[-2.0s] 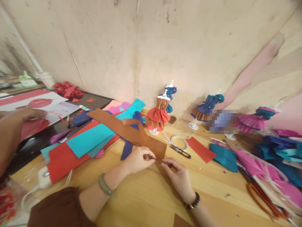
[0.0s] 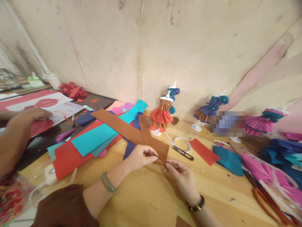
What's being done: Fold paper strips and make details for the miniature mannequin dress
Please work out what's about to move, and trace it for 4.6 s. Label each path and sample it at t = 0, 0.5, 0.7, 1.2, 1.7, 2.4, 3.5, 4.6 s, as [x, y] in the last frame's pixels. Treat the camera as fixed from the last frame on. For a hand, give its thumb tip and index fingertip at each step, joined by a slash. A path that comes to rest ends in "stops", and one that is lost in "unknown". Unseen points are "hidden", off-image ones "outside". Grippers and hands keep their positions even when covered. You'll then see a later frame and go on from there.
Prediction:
left hand: [158, 158]/[158, 158] [154, 159]/[158, 158] [154, 160]/[158, 158] [155, 156]/[159, 155] [160, 165]/[162, 166] [158, 163]/[160, 163] [156, 161]/[159, 160] [159, 165]/[161, 163]

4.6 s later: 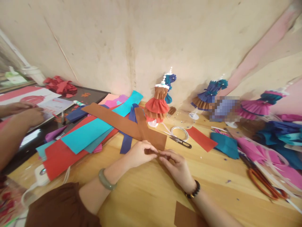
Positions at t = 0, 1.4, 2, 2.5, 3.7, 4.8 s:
left hand: [156, 156]/[158, 154] [159, 159]/[160, 145] [156, 152]/[157, 151] [153, 152]/[157, 151] [156, 155]/[158, 155] [153, 152]/[158, 154]
right hand: [161, 158]/[158, 155] [166, 155]/[165, 153] [164, 156]/[162, 154] [165, 156]/[165, 154] [163, 158]/[161, 150] [167, 154]/[162, 156]

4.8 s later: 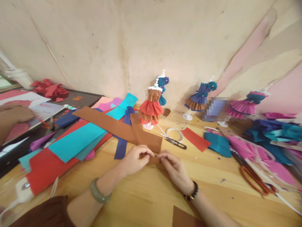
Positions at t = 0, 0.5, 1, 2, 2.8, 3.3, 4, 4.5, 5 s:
left hand: [148, 155]/[154, 158] [151, 157]/[154, 154] [151, 156]/[152, 156] [152, 158]/[155, 157] [151, 155]/[152, 154] [149, 155]/[152, 155] [153, 157]/[154, 157] [152, 159]/[155, 161] [153, 160]/[156, 161]
right hand: [162, 157]/[157, 159] [159, 158]/[157, 155] [160, 157]/[158, 158] [159, 159]/[157, 159] [161, 158]/[159, 156] [162, 158]/[159, 156] [159, 160]/[156, 160] [160, 161]/[158, 151] [159, 162]/[157, 154]

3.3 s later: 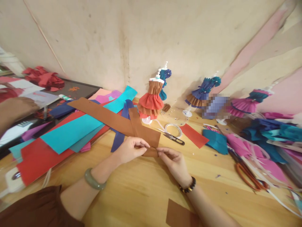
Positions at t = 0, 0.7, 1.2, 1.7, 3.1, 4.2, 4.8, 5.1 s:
left hand: [146, 150]/[149, 149] [151, 151]/[152, 151] [149, 153]/[152, 156] [150, 155]/[153, 156] [148, 150]/[150, 149] [149, 153]/[149, 148] [150, 153]/[151, 151] [148, 150]/[150, 149]

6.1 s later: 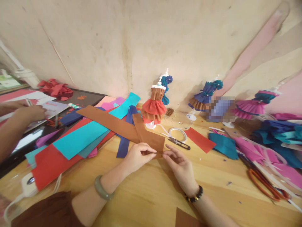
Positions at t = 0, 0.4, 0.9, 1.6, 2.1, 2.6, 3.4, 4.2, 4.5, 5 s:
right hand: [164, 155]/[166, 146] [160, 160]/[161, 148] [160, 159]/[159, 153] [163, 159]/[161, 156] [164, 158]/[161, 156] [162, 158]/[161, 155] [163, 159]/[160, 151] [162, 159]/[158, 160] [161, 160]/[160, 159] [161, 158]/[160, 156]

